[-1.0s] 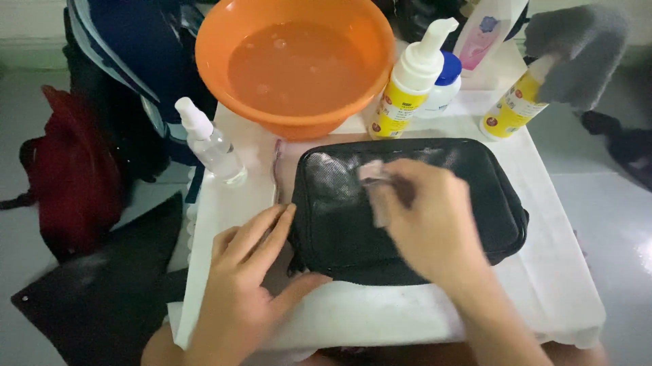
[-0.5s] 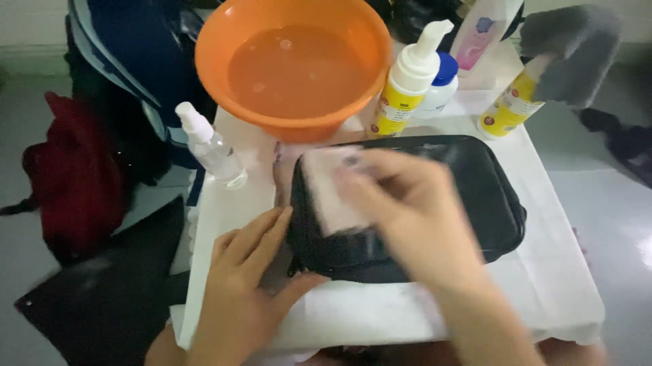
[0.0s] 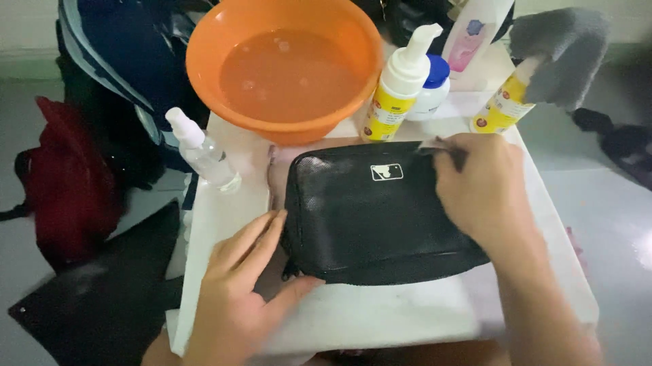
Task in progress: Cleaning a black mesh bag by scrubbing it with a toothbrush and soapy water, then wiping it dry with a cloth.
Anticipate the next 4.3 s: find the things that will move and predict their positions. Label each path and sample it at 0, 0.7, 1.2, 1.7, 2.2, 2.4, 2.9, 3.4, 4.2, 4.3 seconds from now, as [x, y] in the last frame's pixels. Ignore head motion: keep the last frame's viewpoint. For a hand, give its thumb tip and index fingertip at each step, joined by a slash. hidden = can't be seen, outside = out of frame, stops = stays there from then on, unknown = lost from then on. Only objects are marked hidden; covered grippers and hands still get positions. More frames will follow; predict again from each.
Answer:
small pale pink cloth: [436, 148] [301, 171] [434, 164] [346, 180] [480, 157] [423, 164] [311, 278] [300, 209] [323, 172] [300, 187]
right hand: [445, 153]/[434, 150] [311, 174]/[295, 174] [452, 163]/[425, 166] [363, 190]/[347, 194] [474, 149]/[462, 143] [435, 178]/[414, 166] [328, 260]/[313, 282] [321, 211]/[296, 221] [336, 174]/[314, 172] [317, 189]/[287, 189]

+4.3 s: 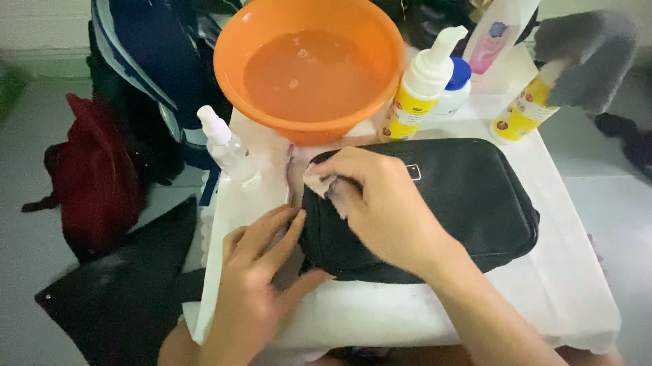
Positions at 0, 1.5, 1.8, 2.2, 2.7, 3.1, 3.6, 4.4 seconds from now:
small pale pink cloth: [323, 185] [365, 247] [392, 253] [369, 242] [424, 234] [264, 265] [447, 205] [400, 157]
left hand: [324, 276]/[304, 215] [324, 270]/[304, 218] [322, 274]/[302, 217] [325, 270]/[303, 216] [319, 271]/[301, 217] [292, 259]/[297, 218] [323, 269]/[301, 216] [323, 269]/[299, 217]
right hand: [339, 188]/[310, 187] [382, 266]/[362, 241] [412, 275]/[399, 244] [378, 259]/[363, 246] [434, 251]/[427, 228] [285, 278]/[267, 257] [447, 212]/[434, 214] [406, 166]/[389, 159]

